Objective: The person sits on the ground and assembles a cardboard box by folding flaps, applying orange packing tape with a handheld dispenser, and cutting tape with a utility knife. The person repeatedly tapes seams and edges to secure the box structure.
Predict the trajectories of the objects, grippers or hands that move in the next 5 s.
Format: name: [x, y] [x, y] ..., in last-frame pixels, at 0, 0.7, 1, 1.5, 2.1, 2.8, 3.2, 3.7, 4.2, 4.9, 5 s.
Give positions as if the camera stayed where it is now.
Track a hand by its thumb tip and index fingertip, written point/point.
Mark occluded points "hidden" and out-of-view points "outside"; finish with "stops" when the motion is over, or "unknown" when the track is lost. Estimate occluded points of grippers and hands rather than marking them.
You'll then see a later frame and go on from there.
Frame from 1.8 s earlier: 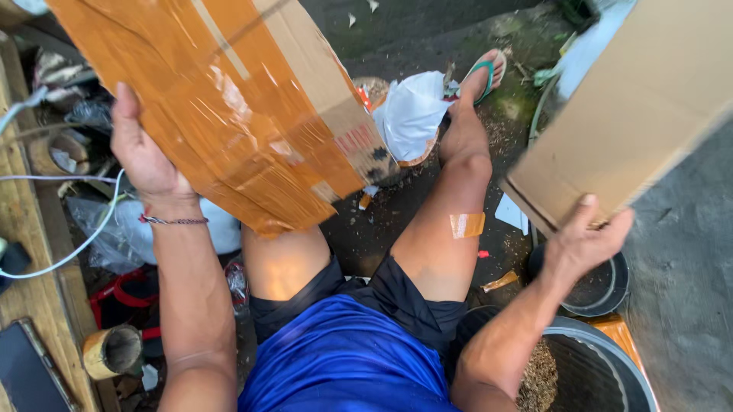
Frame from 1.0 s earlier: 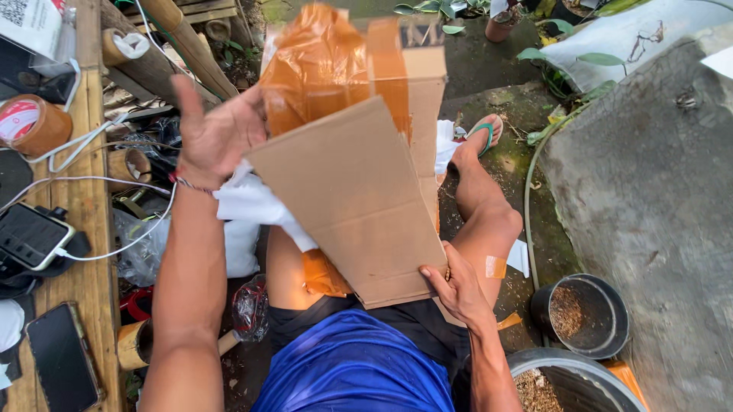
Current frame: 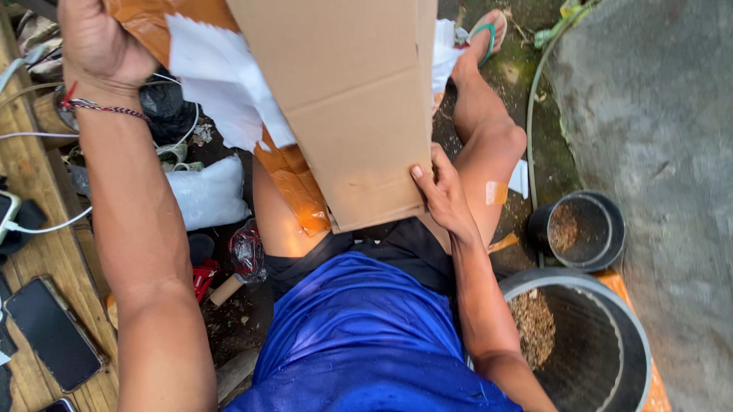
orange-taped cardboard box sheet: [187, 47] [199, 77] [179, 87] [170, 83] [215, 37] [279, 65] [294, 65] [302, 61] [329, 65] [493, 51] [488, 54]
plain cardboard sheets: [349, 109] [626, 117] [536, 150] [544, 140] stops
torn white paper scrap: [227, 86] [209, 128] [215, 162] [310, 232] stops
right hand: [415, 166]/[411, 155] [615, 181]/[607, 175] [523, 170]/[557, 158] [302, 157]/[297, 137] [410, 65]/[406, 45] [431, 96]/[437, 77] [381, 153]/[397, 108] [363, 194]/[398, 83] [408, 172]/[449, 139] [516, 111]/[516, 103] [505, 126]/[503, 117]

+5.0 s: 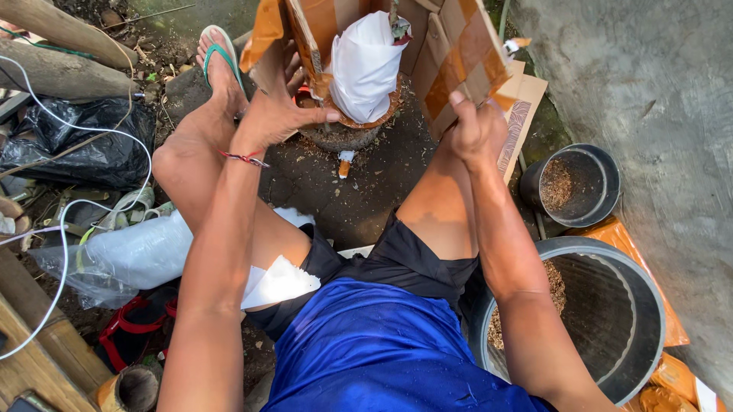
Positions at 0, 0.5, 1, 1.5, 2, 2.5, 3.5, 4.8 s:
orange-taped cardboard box sheet: [418, 34] [321, 46] [340, 81] [351, 76] [350, 75] [338, 76] [416, 118] [316, 253]
left hand: [336, 119]/[300, 37] [348, 123]/[305, 59] [355, 154]/[314, 74] [355, 136]/[321, 76] [357, 137]/[309, 60] [346, 146]/[317, 80] [315, 225]/[253, 131] [222, 340]/[172, 277]
right hand: [459, 104]/[454, 95] [381, 151]/[425, 58] [330, 128]/[428, 60] [323, 122]/[424, 63] [367, 139]/[427, 69] [362, 138]/[404, 78] [390, 199]/[400, 141] [477, 154]/[472, 122]

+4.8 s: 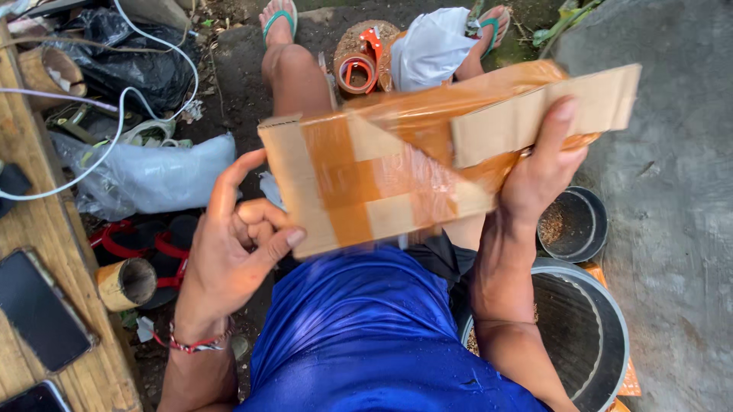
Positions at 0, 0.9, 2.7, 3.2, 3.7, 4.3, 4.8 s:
orange-taped cardboard box sheet: [395, 166] [222, 109] outside [148, 55] [153, 123] [270, 192] [288, 153]
torn taped cardboard strip: [544, 114] [400, 219] [658, 100] [634, 158] [659, 81] [524, 99] [524, 99]
left hand: [287, 221]/[256, 153] [102, 141]/[110, 98] outside unknown
right hand: [563, 113]/[557, 94] [423, 252]/[413, 193] [711, 201]/[705, 194] [707, 167]/[698, 144] outside/[723, 95] [344, 160]/[346, 123] [377, 186]/[364, 171]

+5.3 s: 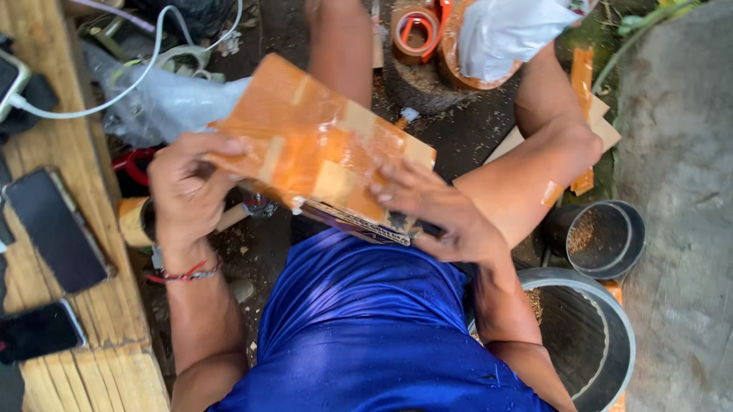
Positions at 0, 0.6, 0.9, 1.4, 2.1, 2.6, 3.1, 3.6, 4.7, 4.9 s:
orange-taped cardboard box sheet: [326, 149] outside [352, 22] outside outside [367, 81] [396, 118] [419, 144] [501, 98] [491, 62]
torn white paper scrap: [324, 188] [324, 188] [324, 188] [324, 188] [421, 116] [492, 62] [572, 130] stops
potted plant wrapped in white paper: [504, 37] [504, 40] [515, 63] outside [558, 1] stops
left hand: [243, 158]/[230, 144] [279, 92]/[268, 91] [284, 77]/[257, 68] outside outside [255, 16]/outside [368, 114]/[363, 95] [402, 149]/[402, 132] [302, 31]/[297, 43] [347, 43]/[338, 73]
right hand: [426, 221]/[396, 198] [493, 73]/[485, 73] [496, 89]/[488, 83] outside [543, 23]/[564, 19] [494, 78]/[492, 65] [418, 152]/[431, 115] [451, 147]/[452, 146] [503, 151]/[553, 58] [512, 108]/[569, 17]

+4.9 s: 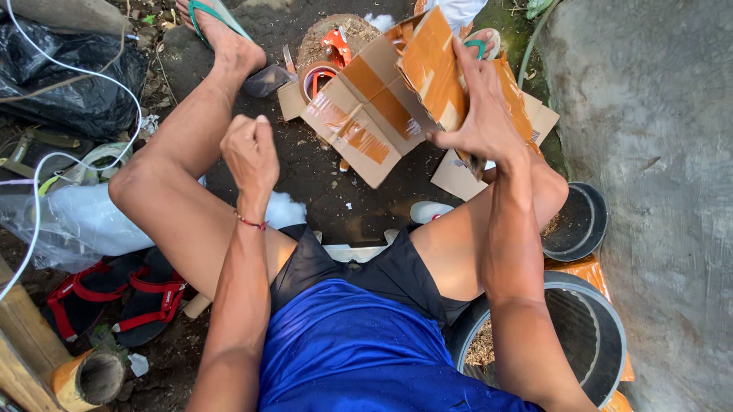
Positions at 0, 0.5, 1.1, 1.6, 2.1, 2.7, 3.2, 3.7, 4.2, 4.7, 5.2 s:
orange-taped cardboard box sheet: [401, 97] [396, 94] [402, 92] [376, 77] [376, 55] [365, 62] [373, 60] [366, 61] [365, 64] [370, 60] [371, 58]
orange tape dispenser: [326, 71] [326, 71] [326, 71] [314, 53] [313, 57] [249, 36] [294, 48] [294, 46] [293, 45] [293, 46] [295, 29]
left hand: [255, 113]/[256, 141] [276, 142]/[260, 105] [330, 125]/[325, 77] [323, 113]/[323, 71] [339, 75]/[321, 57] [278, 58]/[278, 54] [328, 80]/[313, 73] [333, 82]/[321, 71] [331, 75]/[322, 63] [334, 77]/[320, 66] [335, 64]/[322, 56]
right hand: [434, 136]/[460, 40] [441, 126]/[460, 43] [443, 120]/[465, 49] [402, 92]/[413, 15] [379, 110]/[396, 20] [375, 117]/[370, 35] [365, 126]/[376, 31] [365, 127]/[375, 34] [365, 132]/[375, 36] [362, 122]/[380, 29] [380, 125]/[390, 34]

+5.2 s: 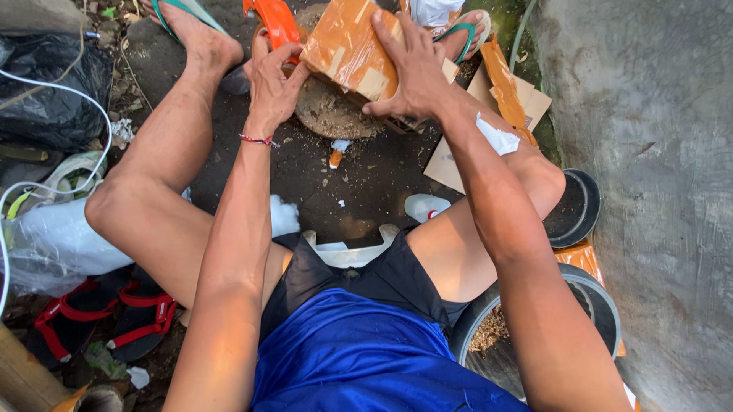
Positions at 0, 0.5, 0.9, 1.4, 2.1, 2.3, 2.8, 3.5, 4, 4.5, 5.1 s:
orange-taped cardboard box sheet: [357, 48] [354, 51] [356, 51] [356, 48] [363, 71] [358, 58] [368, 76] [366, 68] [349, 22] [355, 41] [366, 48]
orange tape dispenser: [274, 25] [273, 31] [276, 30] [209, 20] [377, 31] [386, 47] [383, 38] [378, 27] [397, 14] [360, 28] [317, 28]
left hand: [319, 59]/[305, 48] [314, 66]/[304, 52] [322, 60]/[303, 51] [226, 48]/[202, 28] [355, 68]/[360, 40] [352, 80]/[365, 65] [392, 48]/[408, 2] [390, 42]/[382, 39] [334, 180]/[329, 157] outside outside
right hand: [370, 119]/[376, 21] [365, 116]/[378, 20] [365, 116]/[381, 18] [368, 117]/[381, 19] [359, 120]/[389, 60] [359, 126]/[369, 41] [361, 115]/[379, 45] [361, 110]/[380, 42] [363, 91]/[378, 30] [356, 100]/[379, 27] [358, 110]/[367, 20]

